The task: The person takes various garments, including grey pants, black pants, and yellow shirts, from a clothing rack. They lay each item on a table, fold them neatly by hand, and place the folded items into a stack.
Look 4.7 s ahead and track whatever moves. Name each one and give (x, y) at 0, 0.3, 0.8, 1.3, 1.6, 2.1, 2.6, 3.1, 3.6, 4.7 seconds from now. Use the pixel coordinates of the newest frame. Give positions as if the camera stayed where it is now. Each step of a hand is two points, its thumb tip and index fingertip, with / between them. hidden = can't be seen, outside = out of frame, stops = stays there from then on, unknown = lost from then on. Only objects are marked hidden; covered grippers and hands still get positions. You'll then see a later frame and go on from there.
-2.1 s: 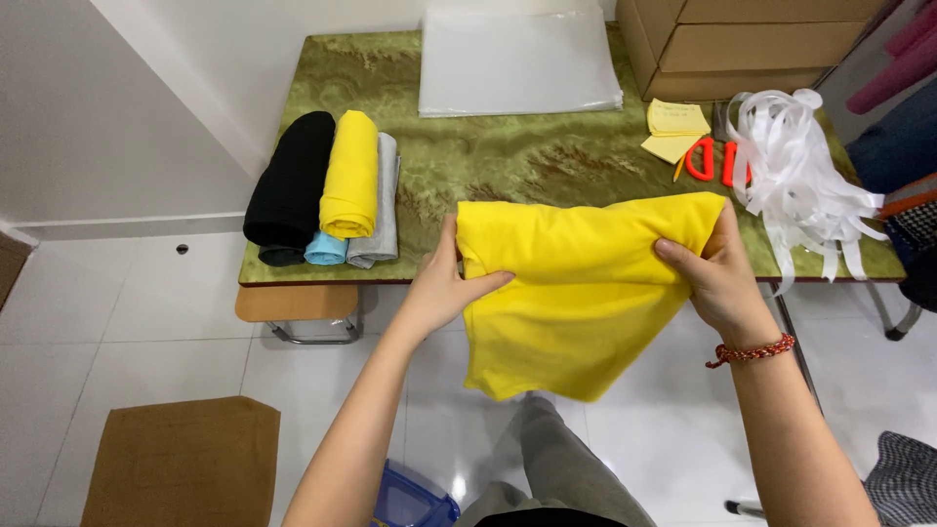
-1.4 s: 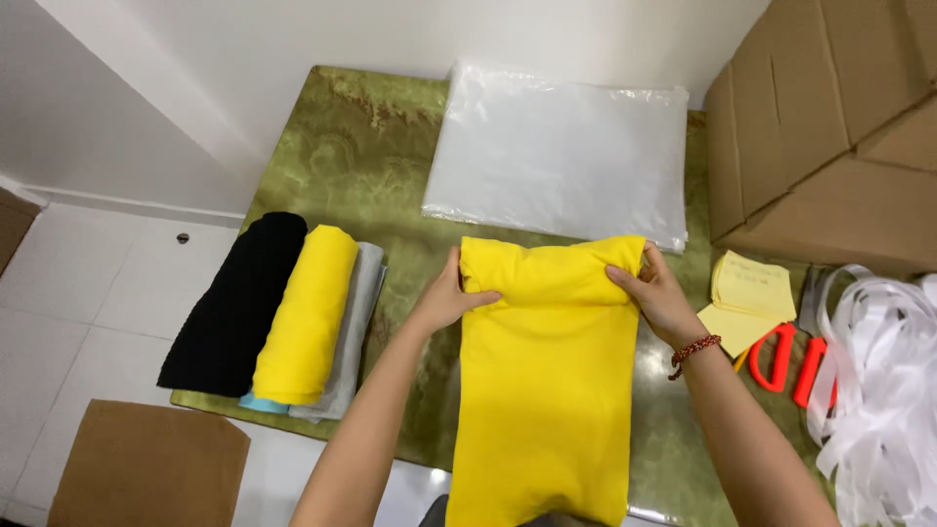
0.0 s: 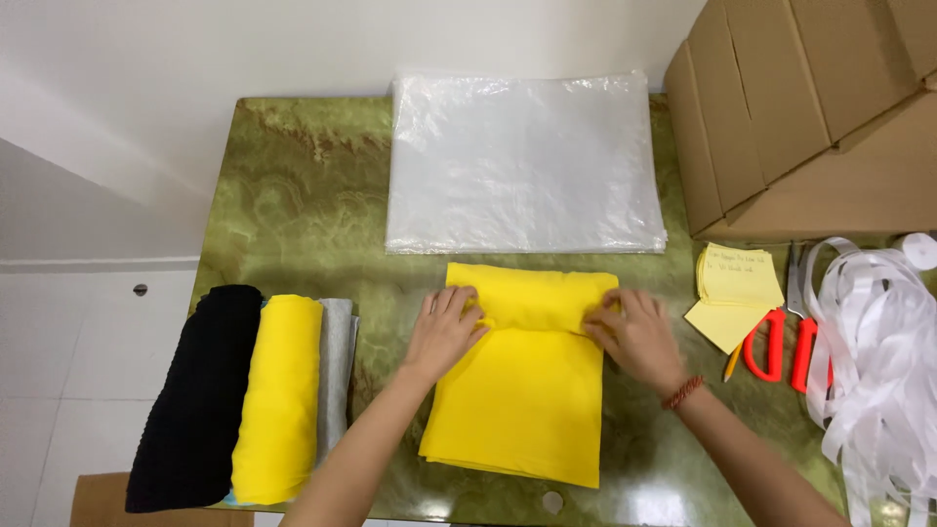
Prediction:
yellow shirt: (520, 366) (519, 372) (522, 397) (519, 411) (502, 397) (461, 409) (364, 396) (362, 400) (388, 392) hidden
left hand: (482, 326)/(480, 309) (482, 324)/(497, 260) (485, 381)/(494, 348) (492, 371)/(500, 313) (505, 399)/(478, 348) (479, 423)/(475, 376) (420, 419)/(387, 379) (409, 421)/(402, 375) (635, 473)/(642, 420) unknown
right hand: (592, 324)/(594, 314) (582, 326)/(584, 271) (588, 390)/(581, 363) (560, 385)/(564, 328) (551, 363)/(540, 316) (499, 400)/(498, 351) (388, 373)/(402, 326) (417, 397)/(425, 356) (632, 438)/(633, 402) unknown

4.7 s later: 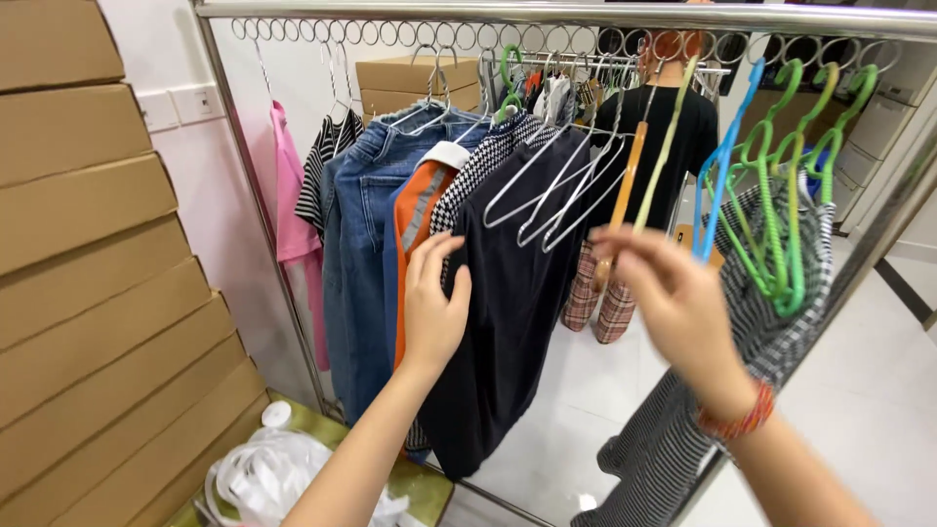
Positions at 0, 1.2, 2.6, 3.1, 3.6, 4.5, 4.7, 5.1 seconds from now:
black shirt: (505, 300) (525, 322) (516, 367) (533, 400) (549, 429) outside outside outside
metal wire hanger: hidden (543, 129) (573, 119) (538, 178) (510, 185) hidden hidden hidden
left hand: (463, 272)/(463, 245) (540, 213)/(521, 212) (533, 232)/(526, 243) (543, 264)/(526, 256) (550, 330)/(542, 304) outside unknown
right hand: (617, 260)/(593, 237) (531, 159)/(529, 150) (587, 59)/(549, 81) (539, 149)/(518, 177) (595, 368)/(597, 356) outside outside unknown

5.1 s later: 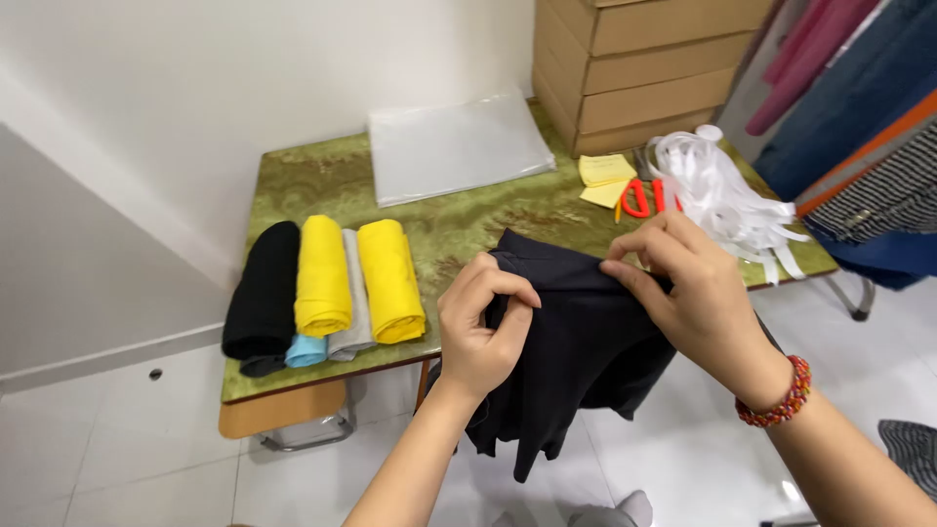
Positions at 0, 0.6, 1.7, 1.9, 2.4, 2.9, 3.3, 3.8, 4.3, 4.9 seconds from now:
black shirt: (571, 340) (484, 343) (559, 279) (577, 272) (618, 250) (628, 263) (577, 330) (501, 351) (458, 385) (478, 397)
left hand: (522, 287)/(532, 306) (461, 311)/(453, 308) (502, 327)/(500, 317) (527, 338)/(526, 321) (570, 341)/(561, 318) (507, 298)/(509, 293) (416, 296)/(414, 291) (360, 303)/(360, 315) (444, 302)/(452, 314) (460, 322)/(462, 338)
right hand: (611, 265)/(616, 260) (496, 265)/(487, 246) (611, 71)/(615, 73) (644, 63)/(645, 70) (701, 33)/(711, 97) (751, 28)/(753, 50) (710, 211)/(708, 196) (637, 251)/(625, 255) (473, 325)/(469, 327) (482, 327)/(475, 319)

